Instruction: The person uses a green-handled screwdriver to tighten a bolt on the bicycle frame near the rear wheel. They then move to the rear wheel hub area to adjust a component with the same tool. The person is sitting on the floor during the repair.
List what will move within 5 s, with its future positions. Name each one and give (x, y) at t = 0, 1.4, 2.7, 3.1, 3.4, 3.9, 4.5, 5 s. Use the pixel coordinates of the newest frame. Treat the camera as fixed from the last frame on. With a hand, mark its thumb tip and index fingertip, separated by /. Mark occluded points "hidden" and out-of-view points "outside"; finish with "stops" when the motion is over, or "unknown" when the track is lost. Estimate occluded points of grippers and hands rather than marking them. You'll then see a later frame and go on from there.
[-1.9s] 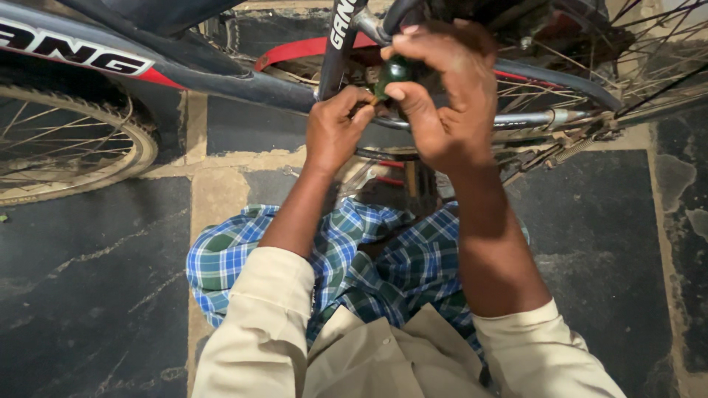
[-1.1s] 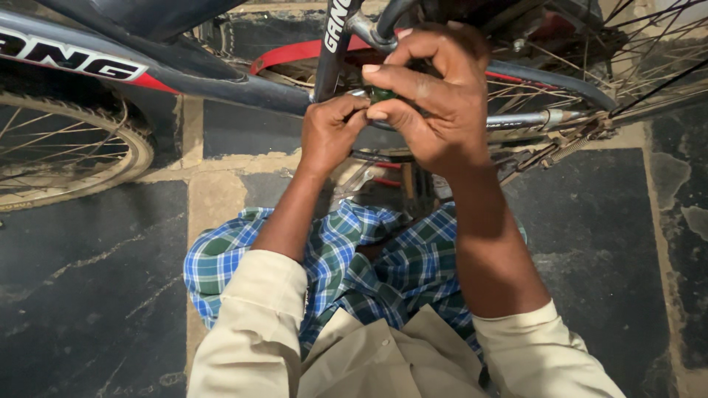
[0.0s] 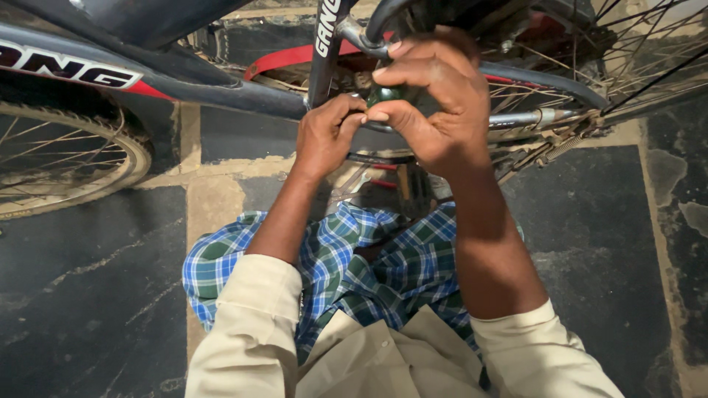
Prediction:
left hand: (362, 114)/(361, 105) (372, 114)/(371, 103) (371, 113)/(370, 110) (368, 112)/(366, 107) (360, 112)/(363, 98) (351, 114)/(359, 103) (360, 105)/(368, 97) (362, 118)/(376, 98)
right hand: (368, 115)/(384, 79) (393, 91)/(382, 74) (375, 124)/(383, 84) (402, 96)/(385, 68) (381, 125)/(382, 106) (382, 119)/(381, 94) (383, 119)/(382, 100) (368, 136)/(391, 91)

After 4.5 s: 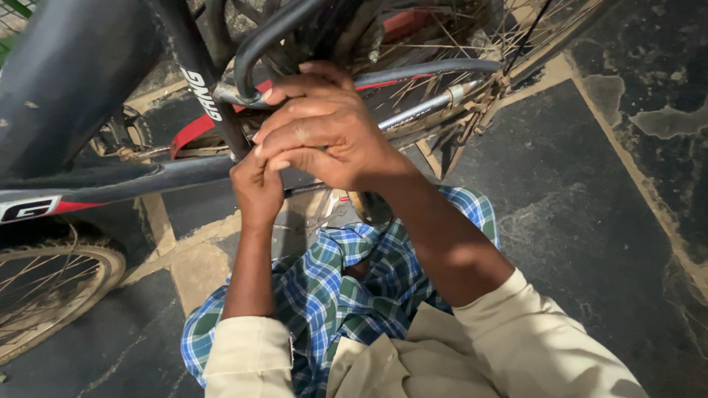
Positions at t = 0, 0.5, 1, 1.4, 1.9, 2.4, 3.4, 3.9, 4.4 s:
green-handled screwdriver: hidden (276, 147) (273, 135) (287, 145) (259, 131) (255, 126) (238, 132) (247, 134) (245, 135)
left hand: (274, 150)/(280, 140) (279, 161)/(286, 139) (282, 149)/(282, 152) (280, 162)/(282, 161) (282, 153)/(281, 155) (274, 157)/(267, 154) (264, 141)/(254, 123) (256, 149)/(250, 142) (264, 151)/(265, 148)
right hand: (274, 167)/(265, 152) (269, 185)/(273, 140) (278, 156)/(259, 118) (275, 189)/(268, 151) (255, 165)/(236, 125) (250, 157)/(248, 117) (241, 152)/(216, 127) (248, 152)/(225, 130) (245, 155)/(225, 130)

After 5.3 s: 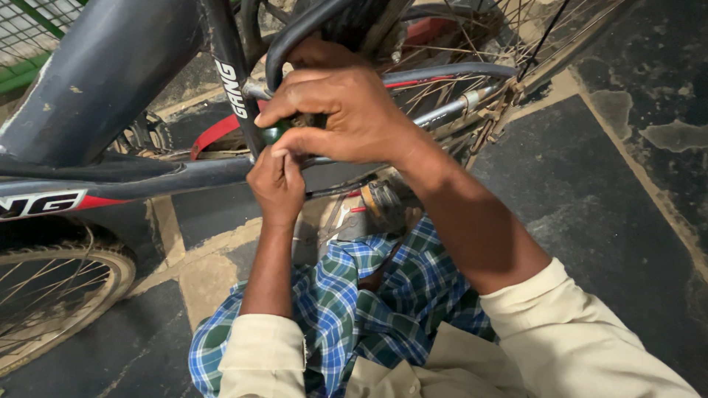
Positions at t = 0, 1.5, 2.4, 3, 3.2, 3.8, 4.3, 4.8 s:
green-handled screwdriver: (275, 133) (280, 133) (281, 138) (280, 143) (279, 138) (282, 143) (283, 140) (289, 139)
right hand: (281, 147)/(266, 120) (294, 144)/(264, 125) (283, 152)/(266, 129) (274, 150)/(263, 125) (266, 149)/(267, 118) (276, 171)/(291, 122) (273, 151)/(272, 124) (277, 149)/(277, 128)

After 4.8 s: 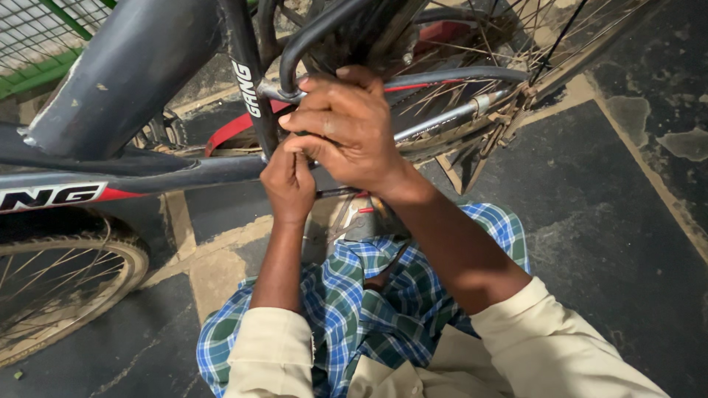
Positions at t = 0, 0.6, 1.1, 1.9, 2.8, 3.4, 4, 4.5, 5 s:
green-handled screwdriver: (299, 136) (308, 144) (301, 134) (302, 138) (307, 148) (304, 151) (304, 152) (304, 153) (293, 156)
left hand: (298, 146)/(298, 130) (305, 154)/(302, 151) (307, 148)/(308, 144) (306, 148)/(306, 147) (305, 153)/(304, 139) (309, 159)/(306, 141) (319, 161)/(314, 154) (313, 160)/(307, 147) (317, 160)/(311, 142)
right hand: (287, 146)/(288, 124) (295, 167)/(289, 136) (301, 144)/(287, 121) (297, 149)/(288, 129) (299, 157)/(290, 144) (290, 171)/(284, 144) (270, 164)/(262, 144) (264, 176)/(263, 148) (311, 170)/(312, 130)

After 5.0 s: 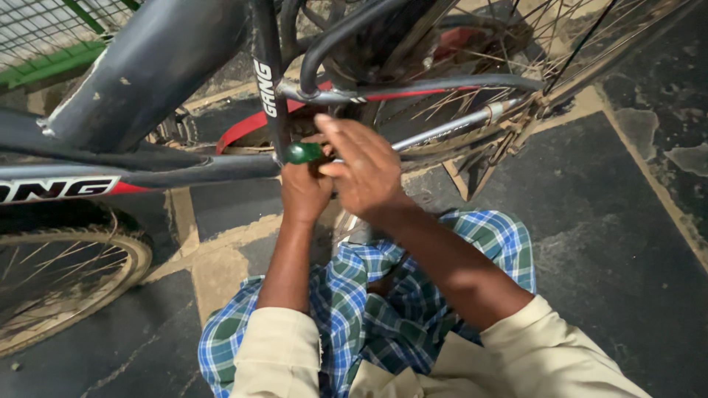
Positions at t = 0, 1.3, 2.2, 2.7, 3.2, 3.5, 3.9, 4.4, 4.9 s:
green-handled screwdriver: (305, 153) (290, 144) (297, 142) (297, 144) (300, 142) (303, 140) (298, 140) stops
left hand: (329, 158)/(324, 140) (318, 145)/(315, 136) (320, 145)/(319, 135) (319, 148)/(319, 137) (318, 149)/(319, 136) (317, 152)/(320, 135) (317, 150)/(318, 134) (320, 146)/(320, 139) (322, 144)/(321, 138)
right hand: (327, 167)/(330, 127) (399, 132)/(408, 127) (395, 130)/(412, 124) (467, 118)/(475, 81) (389, 107)/(479, 60) (398, 115)/(484, 48) (414, 156)/(430, 128) (424, 64)/(448, 75) (425, 56)/(443, 76)

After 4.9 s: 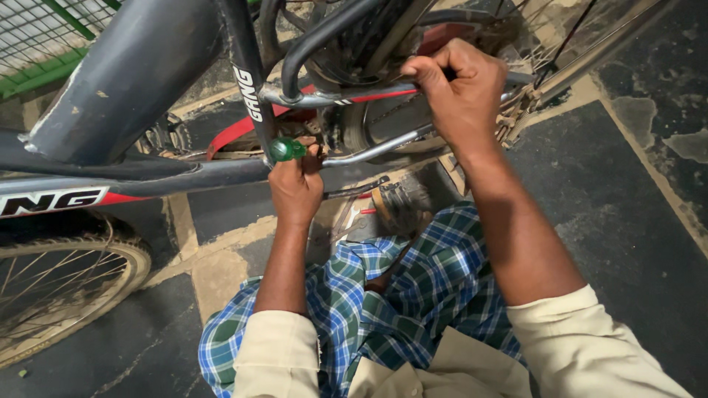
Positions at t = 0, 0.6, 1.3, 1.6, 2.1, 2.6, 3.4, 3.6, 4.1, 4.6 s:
right hand: (407, 57)/(428, 76) (419, 133)/(420, 133) (384, 158)/(411, 101) (420, 122)/(434, 118) (410, 71)/(431, 70) (409, 66)/(432, 73) (412, 54)/(431, 71) (420, 100)/(422, 112) (365, 120)/(446, 49) (394, 184)/(407, 148)

